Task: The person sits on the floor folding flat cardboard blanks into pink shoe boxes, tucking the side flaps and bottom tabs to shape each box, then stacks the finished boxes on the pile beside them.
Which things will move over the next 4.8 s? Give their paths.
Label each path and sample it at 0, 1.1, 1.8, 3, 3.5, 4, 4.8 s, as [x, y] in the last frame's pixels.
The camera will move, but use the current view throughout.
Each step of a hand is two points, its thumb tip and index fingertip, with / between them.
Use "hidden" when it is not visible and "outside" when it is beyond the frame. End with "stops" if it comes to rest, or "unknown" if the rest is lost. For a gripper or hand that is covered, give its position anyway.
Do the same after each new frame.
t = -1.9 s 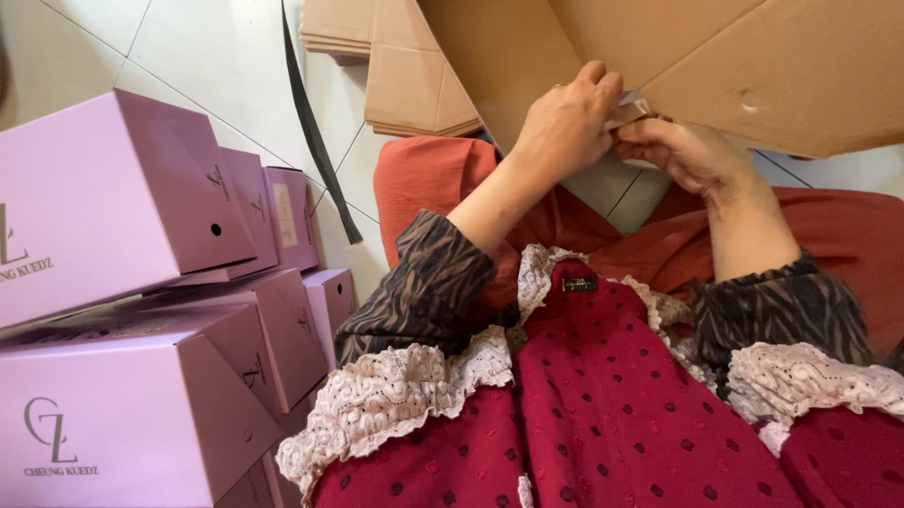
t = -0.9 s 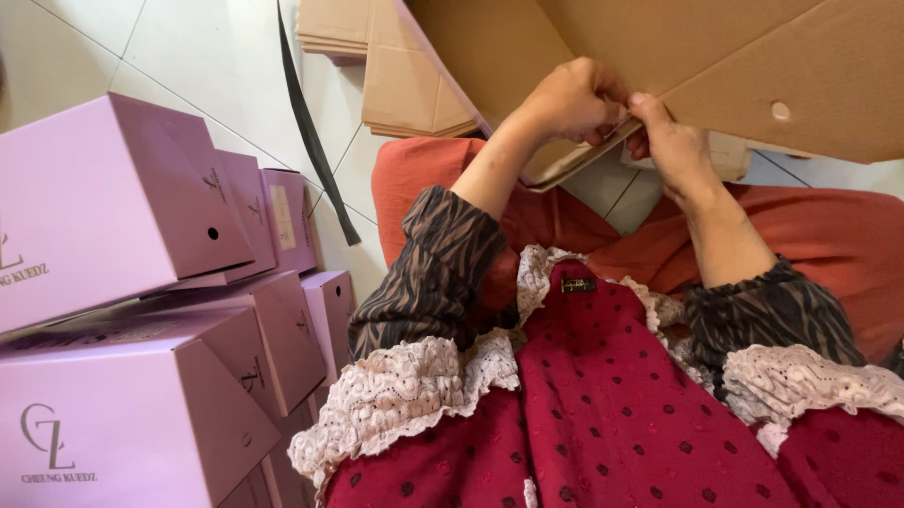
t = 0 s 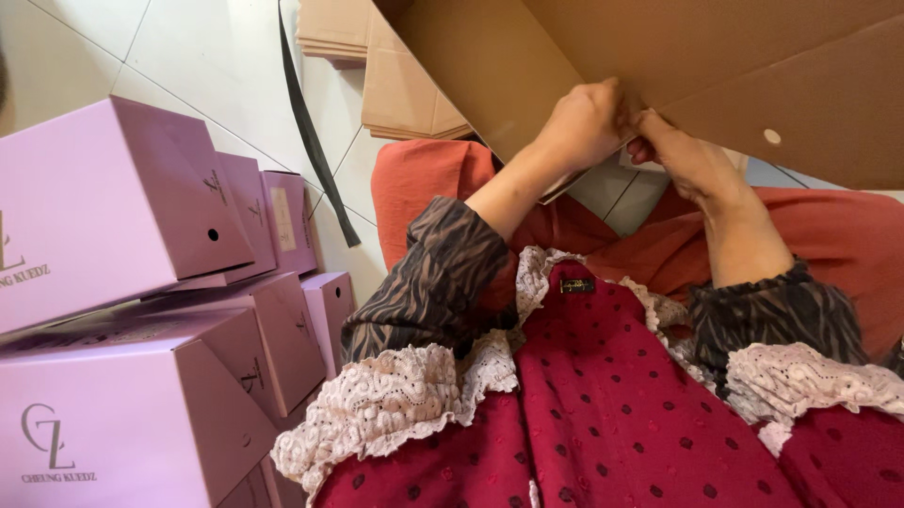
pink cardboard shoe box with brown inside: [607, 56] [619, 63] [627, 72] [620, 65] [612, 56] [619, 40] [726, 79]
left hand: [615, 118]/[613, 107] [623, 127]/[619, 131] [634, 162]/[633, 150] [628, 146]/[627, 135] [626, 144]/[609, 125] [423, 14]/[409, 16] [581, 166]/[565, 172]
right hand: [641, 110]/[627, 125] [638, 125]/[633, 138] [649, 119]/[628, 132] [651, 117]/[627, 130] [643, 119]/[637, 136] [732, 57]/[725, 75] [586, 170]/[579, 165]

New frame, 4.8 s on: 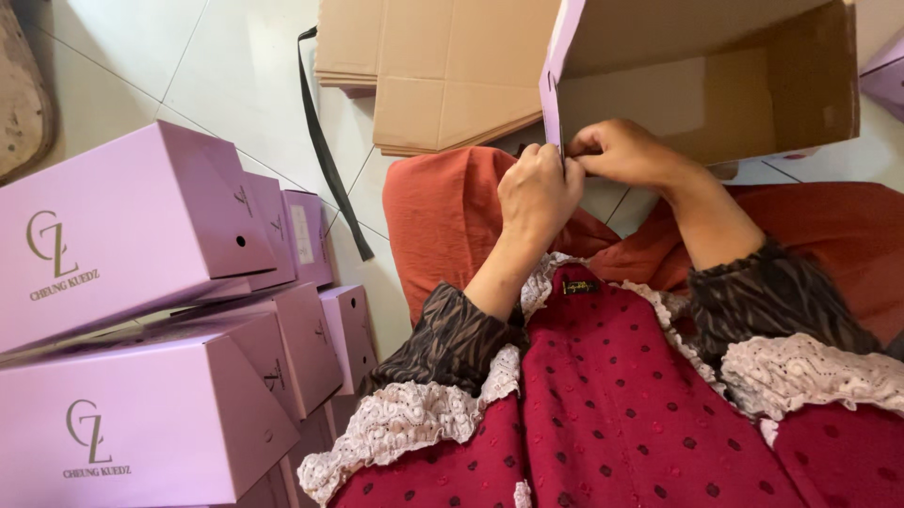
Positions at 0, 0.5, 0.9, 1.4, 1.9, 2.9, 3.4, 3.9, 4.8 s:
pink cardboard shoe box with brown inside: [692, 71] [706, 83] [717, 76] [666, 25] [651, 23] outside outside outside outside
left hand: [568, 157]/[556, 164] [570, 158]/[557, 167] [571, 149]/[555, 154] [547, 136]/[535, 142] [543, 133]/[534, 121] outside outside outside outside
right hand: [577, 164]/[571, 161] [574, 152]/[577, 159] [574, 146]/[572, 151] [553, 146]/[549, 141] [580, 130]/[569, 115] outside outside outside outside

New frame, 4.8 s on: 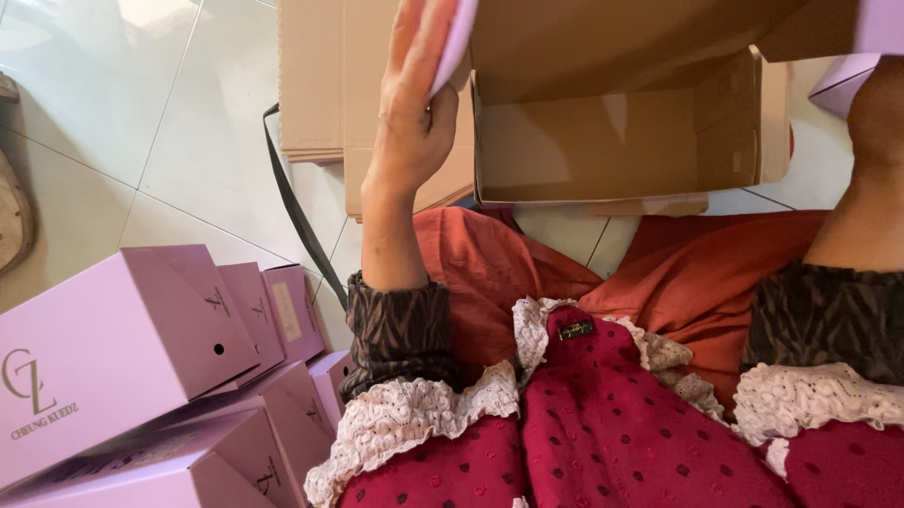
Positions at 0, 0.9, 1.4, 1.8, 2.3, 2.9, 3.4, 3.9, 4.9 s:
pink cardboard shoe box with brown inside: [614, 92] [620, 102] [628, 108] [623, 102] [628, 104] [624, 106] [550, 125] [521, 152] [506, 158]
left hand: [440, 83]/[451, 13] [549, 104]/[532, 24] [547, 113]/[530, 28] [545, 113]/[523, 26] [542, 122]/[525, 30] [503, 94]/[480, 12] [732, 204]/[681, 103] [674, 211]/[659, 199] [702, 269]/[688, 238]
right hand: [852, 53]/[863, 31] [806, 96]/[798, 76] [834, 91]/[860, 38] [881, 72]/[879, 53] outside/[901, 36] outside [837, 156]/[782, 90] [725, 184]/[701, 141] [695, 188]/[689, 130]

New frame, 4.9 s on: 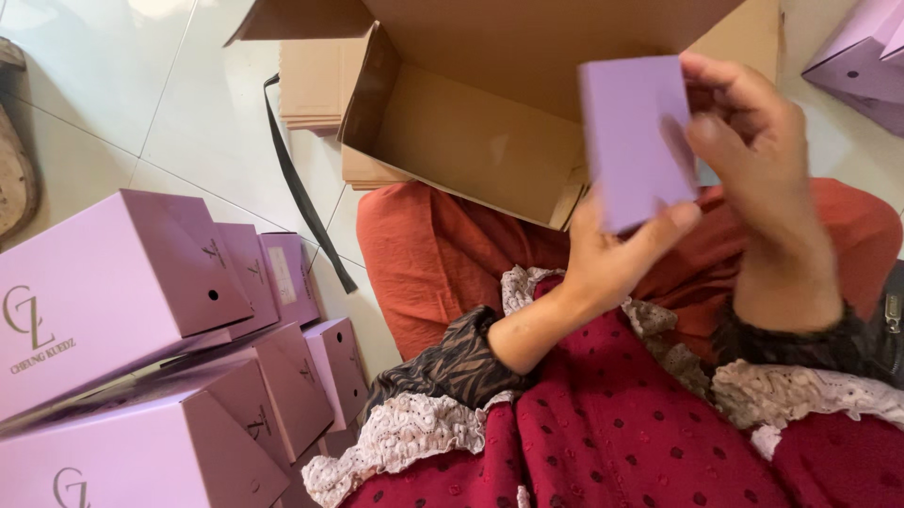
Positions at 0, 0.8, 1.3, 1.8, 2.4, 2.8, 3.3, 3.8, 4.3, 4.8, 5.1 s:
pink cardboard shoe box with brown inside: [494, 99] [509, 96] [511, 126] [506, 165] [523, 88] [517, 93] [514, 96] [523, 91] [520, 93] [522, 91] [515, 88]
left hand: [689, 209]/[677, 180] [329, 14]/[304, 1] [310, 101]/[299, 97] [382, 160]/[358, 114] [413, 89]/[350, 19] [382, 72]/[353, 26] [349, 59]/[347, 46] [426, 154]/[394, 136] [687, 474]/[688, 499] [530, 315]/[488, 332] [332, 92]/[201, 75]
right hand: [686, 129]/[681, 69] [818, 32]/outside [736, 106]/[758, 78] [695, 154]/[651, 93] [670, 91]/[705, 36] [732, 67]/[741, 46] [737, 45]/[724, 57] [766, 35]/[740, 25] [774, 51]/[744, 32] [766, 43]/[735, 18] [757, 39]/[731, 13]

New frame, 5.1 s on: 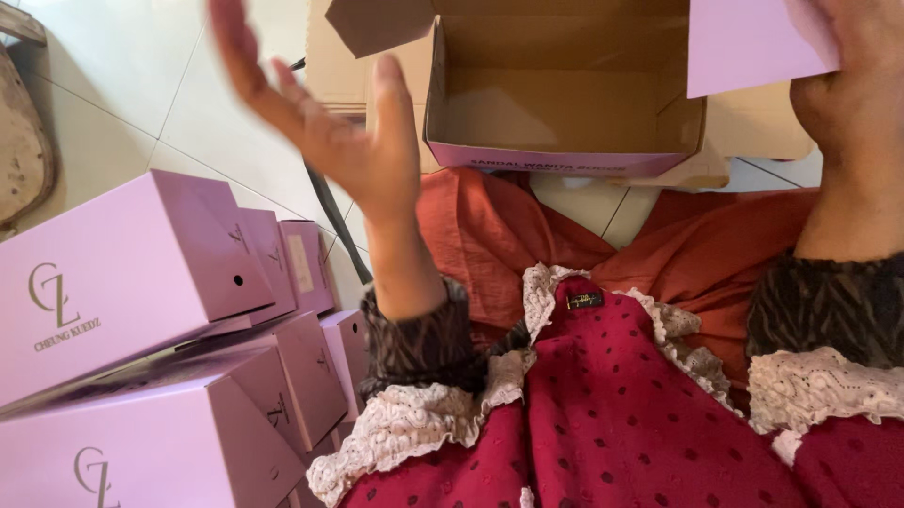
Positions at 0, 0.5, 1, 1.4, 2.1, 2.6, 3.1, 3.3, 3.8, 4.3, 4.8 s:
pink cardboard shoe box with brown inside: [565, 78] [561, 81] [571, 73] [615, 114] [600, 189] [601, 155] [602, 157] [604, 156] [601, 159] [603, 161] [602, 171]
left hand: [389, 72]/[265, 47] [386, 60]/[393, 24] [419, 51]/[457, 7] outside [446, 65]/[472, 15] [477, 45]/[488, 37] [460, 69]/[479, 69] [446, 57]/[465, 44] [443, 66]/[396, 54] [445, 62]/[417, 55] [441, 62]/[426, 40]
right hand: [830, 33]/[807, 5] [825, 31]/[798, 2] [836, 16]/outside [828, 23]/outside [742, 68]/[743, 22] [726, 9]/[666, 45] [687, 40]/[651, 65] [679, 42]/[646, 64] [674, 47]/[655, 25] [679, 63]/[647, 43] [687, 51]/[664, 14]

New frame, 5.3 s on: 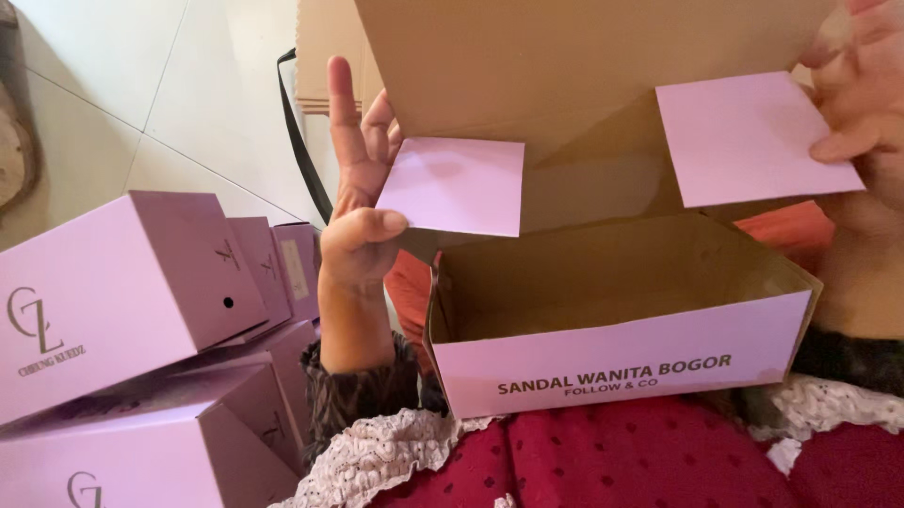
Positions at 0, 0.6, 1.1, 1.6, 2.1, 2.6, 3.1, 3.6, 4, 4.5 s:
pink cardboard shoe box with brown inside: [607, 247] [637, 341] [638, 338] [633, 336] [640, 371] [644, 374] [611, 297] [600, 285] [606, 285] [609, 324]
left hand: [392, 226]/[340, 69] [450, 308]/[418, 207] [451, 289]/[417, 204] [441, 266]/[416, 232] [445, 410]/[425, 347] [352, 181]/[367, 132] [431, 222]/[432, 205] [433, 208]/[421, 187] [439, 200]/[426, 185] [427, 246]/[437, 244]
right hand: [794, 144]/[796, 9] [853, 221]/[882, 127] [869, 222]/outside outside/[890, 168] outside/[887, 160] [868, 182]/[846, 160] [719, 196]/[750, 172] [683, 189]/[717, 133] [673, 193]/[700, 160] [666, 191]/[682, 192]

